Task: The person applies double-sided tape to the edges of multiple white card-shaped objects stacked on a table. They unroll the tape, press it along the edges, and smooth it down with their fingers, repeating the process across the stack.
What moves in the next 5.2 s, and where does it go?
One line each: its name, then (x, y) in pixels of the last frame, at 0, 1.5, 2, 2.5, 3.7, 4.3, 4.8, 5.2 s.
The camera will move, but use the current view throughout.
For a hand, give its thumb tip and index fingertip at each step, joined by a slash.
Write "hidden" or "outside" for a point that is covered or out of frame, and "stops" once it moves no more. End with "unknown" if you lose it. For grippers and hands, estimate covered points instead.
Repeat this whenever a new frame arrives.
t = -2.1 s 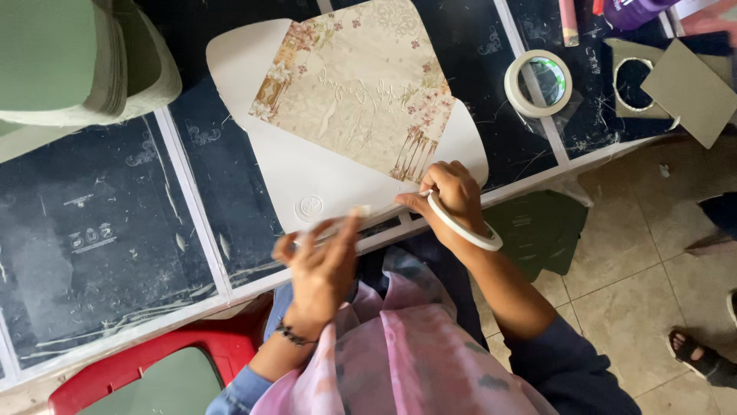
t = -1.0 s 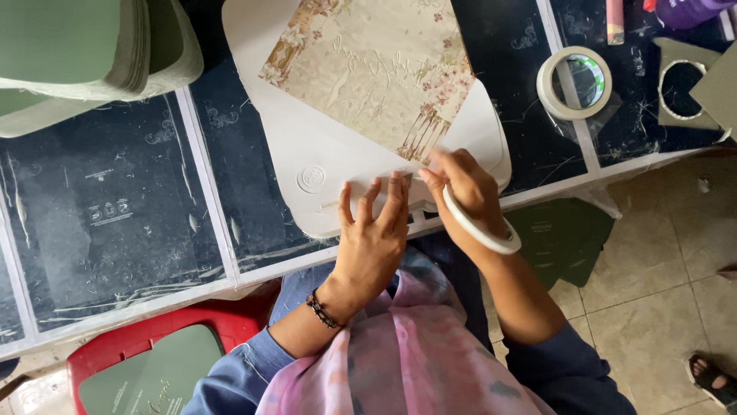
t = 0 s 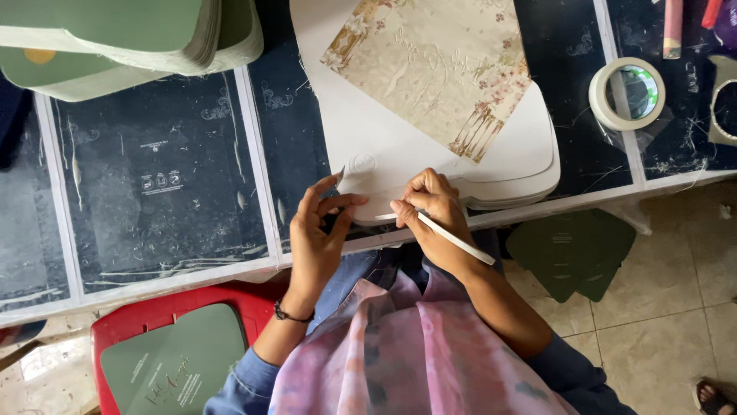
thin white double-sided tape roll: (456, 239) (521, 216) (531, 230) (543, 221) (534, 220) (525, 217) (530, 227) (531, 218)
left hand: (355, 212)/(341, 178) (418, 188)/(430, 171) (443, 217)/(456, 182) (415, 212)/(429, 179) (376, 215)/(373, 191) (433, 243)/(456, 223) (443, 213)/(454, 180) (402, 207)/(418, 169)
right hand: (393, 201)/(405, 225) (457, 175)/(477, 181) (479, 171)/(477, 155) (467, 185)/(472, 204) (465, 189)/(490, 190) (461, 177)/(478, 180) (482, 168)/(494, 167) (456, 185)/(461, 201)

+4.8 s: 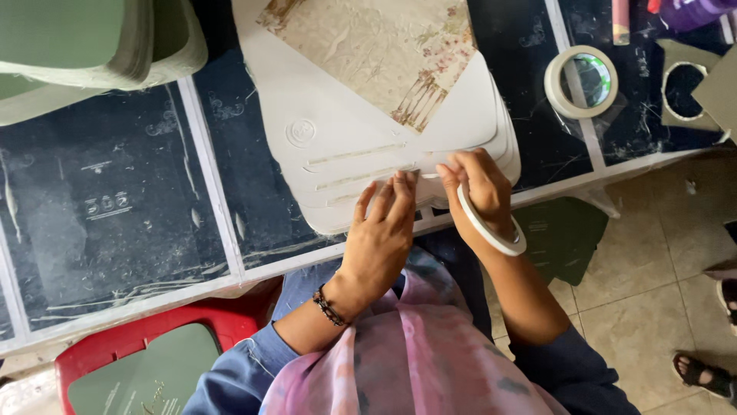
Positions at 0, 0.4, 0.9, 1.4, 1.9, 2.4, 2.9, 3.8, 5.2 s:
thin white double-sided tape roll: (491, 221) (489, 213) (418, 230) (498, 213) (493, 222) (494, 214) (505, 227) (476, 220) (486, 223)
left hand: (404, 214)/(412, 179) (362, 211)/(373, 171) (335, 219)/(299, 174) (337, 226)/(303, 177) (410, 241)/(429, 218) (416, 228)/(411, 181) (402, 209)/(414, 176) (337, 226)/(306, 172) (406, 223)/(412, 180)
right hand: (439, 164)/(451, 163) (412, 184)/(420, 201) (347, 199)/(363, 217) (429, 182)/(447, 189) (423, 199)/(447, 193) (432, 170)/(430, 173) (470, 167)/(462, 193) (409, 189)/(425, 193) (437, 168)/(452, 166)

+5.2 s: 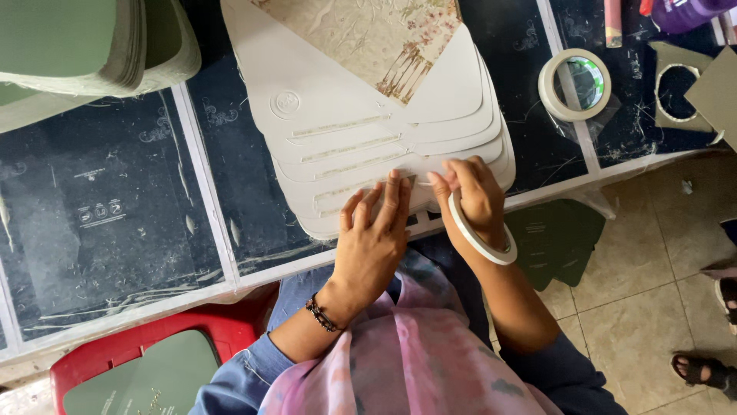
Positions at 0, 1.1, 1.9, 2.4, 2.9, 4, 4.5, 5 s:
thin white double-sided tape roll: (481, 228) (420, 246) (490, 229) (487, 224) (505, 237) (501, 214) (500, 231) (495, 225)
left hand: (403, 229)/(407, 186) (332, 233)/(303, 185) (406, 248)/(422, 220) (405, 231)/(398, 186) (401, 215)/(406, 184) (337, 236)/(315, 194) (400, 250)/(421, 227) (412, 233)/(411, 188)
right hand: (432, 173)/(447, 171) (356, 216)/(382, 222) (417, 208)/(445, 199) (427, 178)/(425, 178) (483, 175)/(471, 203) (427, 188)/(448, 196) (425, 200)/(449, 198) (440, 177)/(440, 151)

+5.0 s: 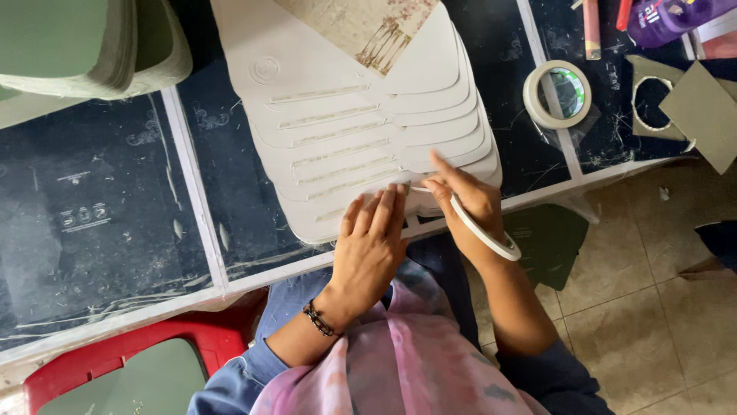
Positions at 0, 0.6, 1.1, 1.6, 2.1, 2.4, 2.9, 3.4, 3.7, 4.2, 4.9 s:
thin white double-sided tape roll: (485, 228) (447, 239) (409, 250) (475, 226) (482, 229) (483, 230) (492, 243) (405, 249) (412, 252) (474, 231) (478, 232)
left hand: (404, 237)/(403, 192) (316, 221)/(324, 184) (327, 236)/(298, 186) (333, 236)/(341, 223) (385, 258)/(409, 230) (403, 236)/(403, 198) (392, 223)/(405, 186) (303, 229)/(291, 189) (326, 236)/(297, 189) (340, 231)/(344, 212) (391, 243)/(398, 213)
right hand: (431, 181)/(431, 155) (374, 214)/(380, 235) (346, 217)/(370, 229) (407, 197)/(432, 202) (418, 188)/(431, 198) (424, 187)/(419, 193) (468, 184)/(458, 210) (338, 218)/(353, 238) (346, 221)/(373, 228) (409, 198)/(436, 202) (415, 190)/(420, 194)

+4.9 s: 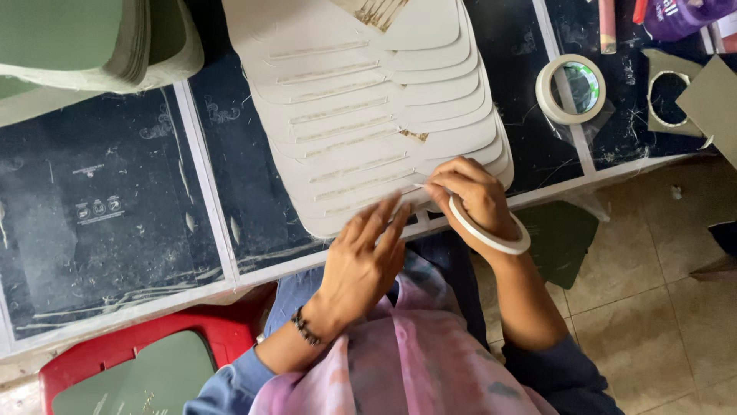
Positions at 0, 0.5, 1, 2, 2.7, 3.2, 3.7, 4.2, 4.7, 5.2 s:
thin white double-sided tape roll: (489, 227) (483, 246) (417, 248) (484, 228) (489, 230) (498, 227) (416, 246) (493, 221) (502, 230) (496, 225)
left hand: (401, 238)/(409, 207) (402, 217)/(411, 184) (308, 224)/(302, 191) (403, 235)/(419, 205) (413, 232)/(411, 192) (377, 226)/(392, 193) (336, 235)/(308, 186) (337, 230)/(339, 220) (398, 259)/(420, 232) (410, 236)/(410, 190)
right hand: (426, 185)/(430, 189) (456, 188)/(450, 207) (349, 213)/(365, 234) (421, 198)/(447, 199) (434, 182)/(429, 168) (434, 190)/(433, 210) (351, 212)/(371, 226) (424, 191)/(446, 196) (432, 196)/(452, 198) (439, 180)/(439, 156)

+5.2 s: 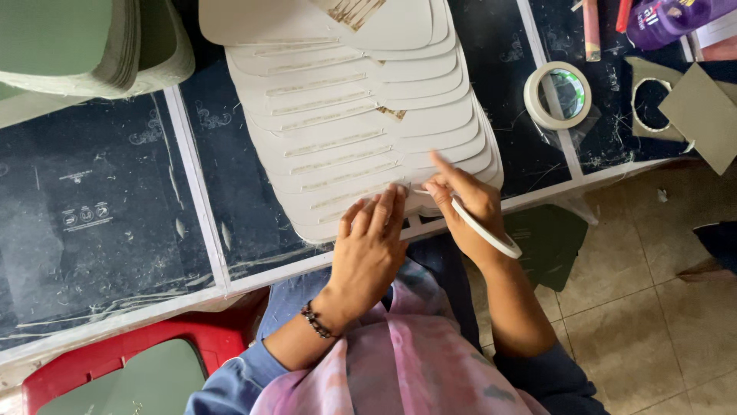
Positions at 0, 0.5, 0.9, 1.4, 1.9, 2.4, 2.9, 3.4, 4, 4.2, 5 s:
thin white double-sided tape roll: (486, 228) (505, 231) (409, 246) (463, 230) (474, 234) (473, 225) (477, 232) (467, 246) (409, 249) (457, 233) (486, 237)
stack of white envelope cards with floral print: (357, 113) (352, 111) (352, 111) (352, 111) (352, 111) (347, 111) (349, 109) (324, 109) stops
left hand: (402, 240)/(402, 194) (382, 235)/(397, 192) (304, 232)/(287, 192) (331, 238)/(296, 186) (374, 239)/(384, 209) (386, 256)/(399, 226) (398, 232)/(402, 194) (335, 233)/(340, 194) (327, 239)/(277, 187) (327, 242)/(282, 190) (386, 261)/(405, 238)
right hand: (430, 184)/(430, 160) (461, 175)/(455, 198) (341, 220)/(357, 241) (399, 200)/(413, 210) (409, 200)/(438, 203) (412, 190)/(424, 196) (428, 182)/(444, 188) (397, 213)/(401, 238) (344, 217)/(369, 230) (392, 208)/(412, 214) (417, 208)/(433, 205)

